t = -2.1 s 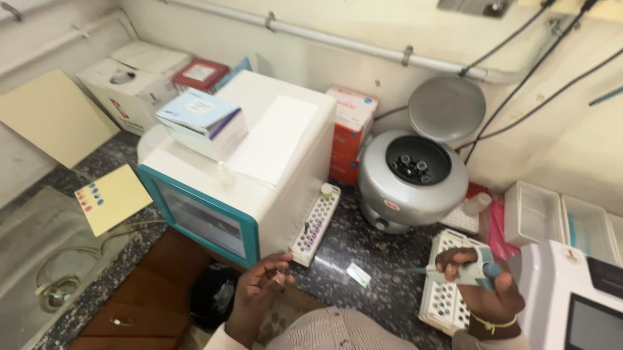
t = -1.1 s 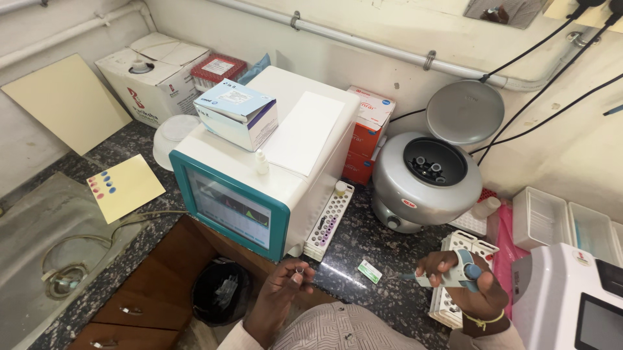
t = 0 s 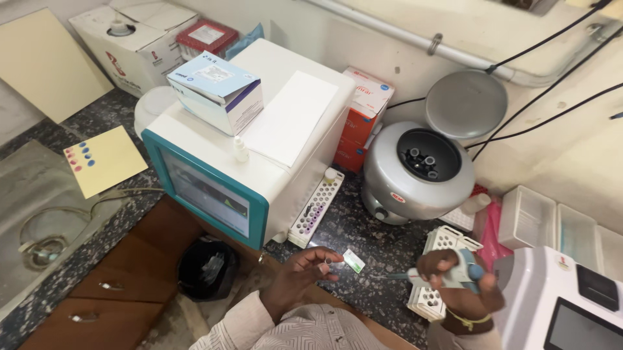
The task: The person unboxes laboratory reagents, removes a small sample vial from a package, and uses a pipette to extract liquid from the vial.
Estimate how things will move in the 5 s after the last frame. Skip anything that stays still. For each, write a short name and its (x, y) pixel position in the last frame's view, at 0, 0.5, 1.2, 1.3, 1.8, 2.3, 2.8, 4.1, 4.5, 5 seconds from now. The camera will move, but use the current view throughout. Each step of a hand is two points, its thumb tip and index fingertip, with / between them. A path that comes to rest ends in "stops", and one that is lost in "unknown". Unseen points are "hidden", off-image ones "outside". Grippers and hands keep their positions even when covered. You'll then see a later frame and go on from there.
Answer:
white and blue micropipette: (446, 275) (496, 262) (482, 223) (476, 221) (462, 224) (442, 198) (414, 203) (412, 212) (418, 209) (445, 202)
small clear sample tube: (326, 265) (344, 252) (342, 228) (342, 229) (346, 240) (347, 248) (351, 252) (359, 259) (362, 259) (357, 273)
clear disposable pipette tip: (381, 276) (400, 276) (405, 236) (403, 235) (393, 239) (362, 240) (354, 250) hidden (364, 258) (377, 256)
left hand: (327, 265)/(336, 261) (343, 253)/(354, 251) (340, 229)/(349, 221) (340, 231)/(349, 224) (341, 243)/(350, 232) (343, 250)/(356, 242) (346, 251)/(361, 241) (355, 260)/(370, 250) (356, 259)/(370, 251) (352, 277)/(362, 279)
right hand: (497, 276)/(445, 267) (575, 255)/(507, 253) (549, 225)/(539, 231) (536, 226)/(528, 231) (510, 218)/(511, 225) (503, 191)/(498, 197) (461, 194)/(455, 198) (461, 194)/(443, 197) (470, 192)/(447, 195) (499, 196)/(467, 197)

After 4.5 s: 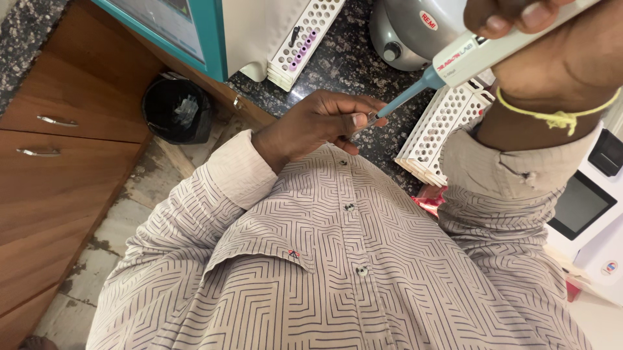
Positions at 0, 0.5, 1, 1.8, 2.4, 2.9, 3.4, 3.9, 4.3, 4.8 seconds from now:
white and blue micropipette: (482, 51) (527, 43) (463, 94) (423, 112) (421, 112) (420, 112) (462, 123) (548, 223) (555, 250) (562, 209)
small clear sample tube: (372, 119) (359, 136) (303, 137) (308, 134) (308, 132) (310, 130) (323, 128) (412, 138) (427, 158) hidden
clear disposable pipette tip: (373, 118) (389, 116) (379, 106) (367, 118) (366, 118) (367, 119) (390, 123) (459, 180) (468, 205) (467, 182)
left hand: (365, 119)/(385, 109) (354, 141)/(364, 143) (301, 139)/(313, 137) (306, 136)/(316, 133) (305, 134)/(316, 132) (307, 133)/(317, 130) (323, 134)/(333, 127) (416, 147)/(417, 136) (426, 162)/(435, 157) (452, 180)/(456, 178)
right hand: (602, 26)/(547, 30) outside/(575, 37) (539, 93)/(502, 82) (469, 111)/(449, 107) (469, 110)/(449, 106) (463, 109)/(447, 107) (524, 129)/(494, 121) (614, 261)/(586, 231) (618, 289)/(587, 258) (610, 239)/(594, 206)

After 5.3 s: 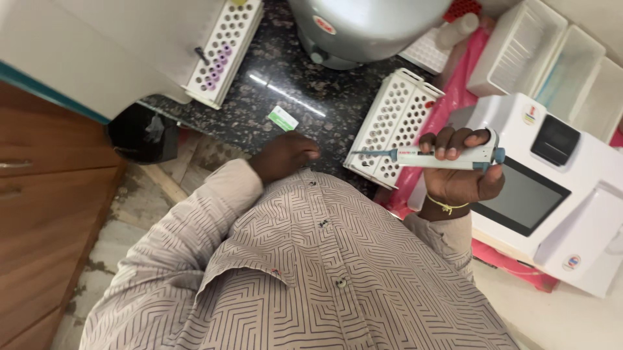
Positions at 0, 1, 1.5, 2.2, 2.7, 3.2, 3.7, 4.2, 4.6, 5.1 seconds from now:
white and blue micropipette: (433, 157) (325, 112) (297, 110) stops
small white dropper bottle: hidden hidden hidden outside (79, 171) (195, 183) (224, 180) (225, 175) (223, 169) (222, 164)
white dropper bottle cap: hidden hidden hidden outside (67, 176) (178, 183) (193, 179) (207, 175) (198, 168) (198, 161)
left hand: (311, 158)/(310, 157) (161, 199)/(160, 203) (132, 214)/(136, 214) (132, 227)/(138, 226) (100, 195)/(110, 191) (163, 194)/(160, 186) (193, 186)/(197, 176) (204, 187)/(199, 176) (193, 177)/(194, 164) (193, 166)/(196, 161)
right hand: (500, 170)/(473, 144) (320, 139)/(314, 128) (246, 75)/(250, 49) outside (79, 188)/(59, 150) (189, 192)/(188, 173) (217, 197)/(208, 150) (217, 190)/(226, 175) (211, 185)/(221, 163) (213, 181)/(219, 158)

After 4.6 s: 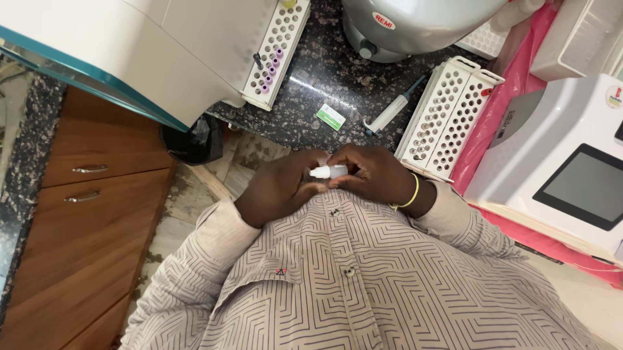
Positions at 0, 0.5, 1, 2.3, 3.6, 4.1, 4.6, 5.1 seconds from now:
small white dropper bottle: (338, 172) (335, 167) (334, 160) (336, 152) (359, 108) (359, 104) stops
white dropper bottle cap: (319, 172) (316, 166) (293, 156) hidden hidden hidden hidden hidden
left hand: (325, 182)/(319, 169) (319, 171)/(316, 165) (301, 163)/(299, 159) (181, 172)/(157, 159) (246, 228)/(244, 233) (237, 226)/(234, 229) (239, 225)/(235, 230) (241, 226)/(239, 231)
right hand: (330, 188)/(333, 166) (328, 184)/(331, 161) (326, 177)/(330, 157) (338, 165)/(331, 147) (359, 113)/(358, 102) (360, 110)/(358, 101) stops

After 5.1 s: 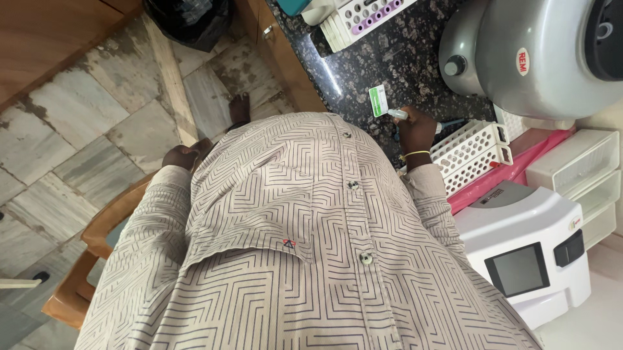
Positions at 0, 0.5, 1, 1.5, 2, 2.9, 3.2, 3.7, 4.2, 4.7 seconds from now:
small white dropper bottle: (399, 114) (399, 115) (402, 114) (427, 124) (388, 152) (382, 151) (382, 153) (380, 154) (373, 149) (364, 145)
white dropper bottle cap: hidden hidden hidden (214, 119) (354, 140) (364, 143) (365, 144) (365, 147) (357, 145) (355, 141)
left hand: (201, 149)/(193, 152) (201, 149)/(192, 152) (198, 147)/(189, 149) (215, 123)/(221, 119) (351, 144)/(360, 131) (373, 164)/(377, 126) (377, 160)/(380, 130) (362, 151)/(353, 145) (355, 158)/(359, 145) (346, 151)/(347, 136)
right hand: (397, 119)/(399, 111) (395, 119)/(399, 112) (399, 119)/(401, 112) (434, 129)/(428, 118) (395, 164)/(394, 146) (379, 162)/(382, 137) (375, 163)/(380, 137) (370, 161)/(383, 136) (371, 155)/(367, 137) (368, 156)/(371, 133)

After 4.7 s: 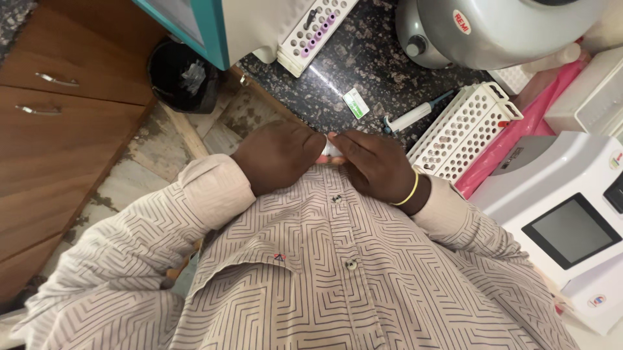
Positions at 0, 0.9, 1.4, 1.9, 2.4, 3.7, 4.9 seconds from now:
small white dropper bottle: (333, 149) (323, 142) (333, 136) (333, 141) (333, 145) (329, 142) (350, 134)
white dropper bottle cap: (324, 148) (316, 140) (318, 138) (320, 136) (322, 144) (308, 137) (290, 136)
left hand: (319, 160)/(316, 145) (318, 152)/(307, 146) (313, 142)/(314, 124) (309, 143)/(324, 125) (320, 140)/(306, 143) (315, 147)/(318, 131) (277, 129)/(299, 138)
right hand: (342, 157)/(333, 136) (337, 146)/(324, 129) (328, 149)/(320, 124) (328, 155)/(325, 129) (326, 161)/(325, 133) (321, 157)/(320, 129) (350, 148)/(352, 121)

